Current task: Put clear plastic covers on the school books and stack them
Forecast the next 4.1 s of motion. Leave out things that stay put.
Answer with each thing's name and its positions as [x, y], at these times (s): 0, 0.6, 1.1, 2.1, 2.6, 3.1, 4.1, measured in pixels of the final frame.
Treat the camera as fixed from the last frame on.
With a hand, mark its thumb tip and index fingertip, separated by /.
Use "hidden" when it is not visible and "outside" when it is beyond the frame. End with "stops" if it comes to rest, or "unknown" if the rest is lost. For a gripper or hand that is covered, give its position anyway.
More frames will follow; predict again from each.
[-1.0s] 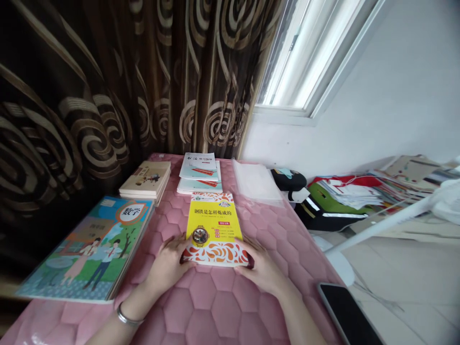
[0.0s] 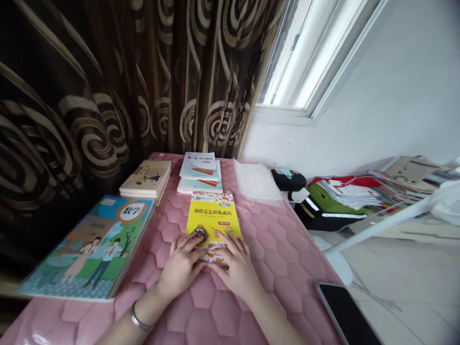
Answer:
left hand: [204, 260]/[208, 253] [185, 258]/[192, 254] [194, 259]/[202, 254] [186, 260]/[190, 254] [186, 261]/[195, 246] [167, 256]/[183, 242] [177, 213]/[177, 205]
right hand: [211, 261]/[212, 253] [243, 263]/[235, 256] [235, 266]/[233, 259] [244, 264]/[235, 257] [226, 204]/[224, 200] [227, 202]/[229, 205] [246, 223]/[251, 235]

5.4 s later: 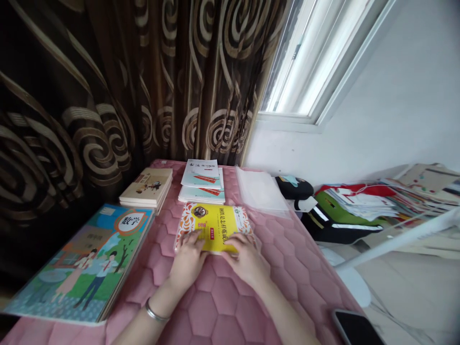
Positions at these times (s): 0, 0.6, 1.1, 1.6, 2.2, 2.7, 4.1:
yellow book with orange patterned borders: [213, 227] [214, 228] [213, 227] [214, 228] [214, 228] [214, 228] [211, 247]
left hand: [202, 252]/[207, 245] [185, 249]/[189, 245] [173, 249]/[182, 243] [179, 249]/[185, 244] [207, 250]/[211, 252] [174, 247]/[182, 244] [165, 238]/[170, 228]
right hand: [225, 250]/[224, 247] [235, 253]/[231, 250] [256, 254]/[243, 249] [251, 252]/[243, 250] [213, 250]/[212, 251] [249, 251]/[239, 249] [233, 235]/[241, 239]

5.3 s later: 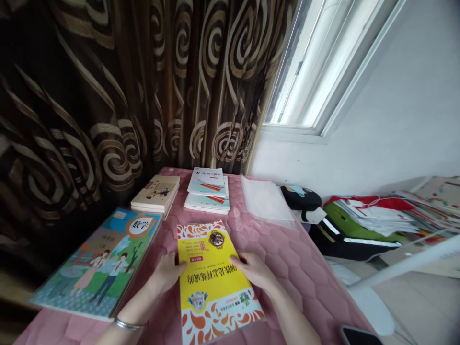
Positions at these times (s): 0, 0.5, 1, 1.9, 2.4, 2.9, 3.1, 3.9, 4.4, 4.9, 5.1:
yellow book with orange patterned borders: [211, 271] [214, 236] [219, 226] [218, 226] [218, 226] [218, 226] [218, 226] [218, 226] [217, 226] [219, 242] [221, 251]
left hand: [190, 263]/[186, 258] [194, 224]/[186, 218] [200, 217]/[195, 212] [213, 260]/[217, 255] [196, 259]/[198, 252] [192, 259]/[196, 252] [194, 259]/[198, 252] [193, 258]/[196, 251] [195, 260]/[198, 250] [180, 257]/[194, 244] [175, 256]/[193, 244]
right hand: [228, 257]/[230, 265] [234, 231]/[236, 241] [235, 226]/[235, 231] [221, 264]/[222, 259] [235, 263]/[230, 259] [244, 262]/[236, 259] [239, 263]/[236, 260] [241, 264]/[237, 257] [238, 231]/[237, 234] [233, 247]/[241, 246] [233, 260]/[242, 261]

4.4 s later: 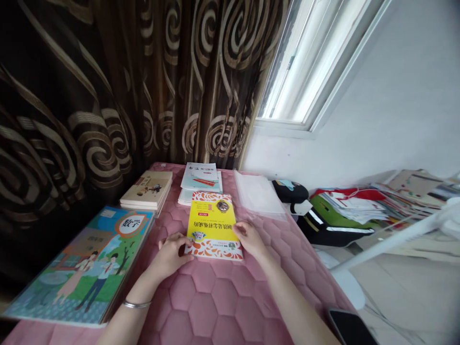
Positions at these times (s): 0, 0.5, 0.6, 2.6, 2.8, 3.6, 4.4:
yellow book with orange patterned borders: [212, 222] [214, 238] [216, 247] [215, 229] stops
left hand: [189, 257]/[193, 248] [174, 255]/[188, 241] [169, 254]/[187, 241] [183, 236]/[191, 231] [207, 252]/[211, 247] [188, 248]/[197, 242] [192, 250]/[198, 244]
right hand: [232, 226]/[232, 229] [228, 242]/[236, 241] [228, 255]/[237, 256] [249, 237]/[250, 243] [229, 243]/[232, 241] [241, 254]/[235, 246] [236, 254]/[234, 246]

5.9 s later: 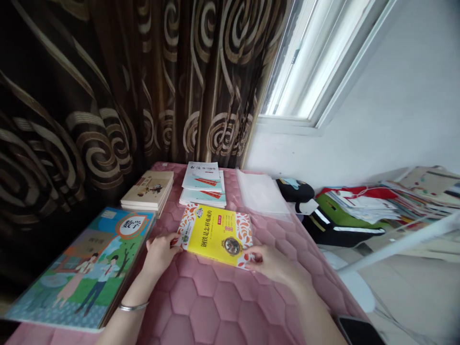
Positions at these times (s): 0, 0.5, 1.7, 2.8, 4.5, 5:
yellow book with orange patterned borders: [214, 234] [213, 236] [216, 246] [215, 248] [216, 243] [221, 245]
left hand: [176, 247]/[181, 237] [175, 248]/[180, 237] [192, 238]/[196, 224] [209, 228]/[204, 215] [207, 243]/[203, 229] [206, 245]/[199, 230]
right hand: [246, 258]/[243, 254] [217, 216]/[224, 213] [237, 235]/[236, 241] [214, 219]/[217, 209] [228, 263]/[228, 242] [244, 242]/[236, 240]

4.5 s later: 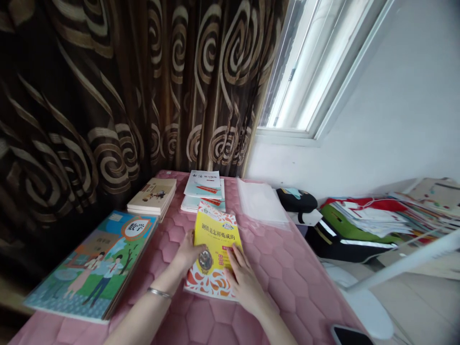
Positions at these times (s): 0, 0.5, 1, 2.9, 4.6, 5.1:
yellow book with orange patterned borders: [215, 247] [218, 248] [212, 236] [125, 254] [109, 257] [100, 255]
left hand: [206, 246]/[202, 233] [203, 246]/[199, 233] [196, 229]/[202, 234] [110, 241]/[106, 243] [83, 250]/[85, 233] [198, 252]/[201, 243]
right hand: [226, 267]/[227, 248] [240, 246]/[234, 245] unknown

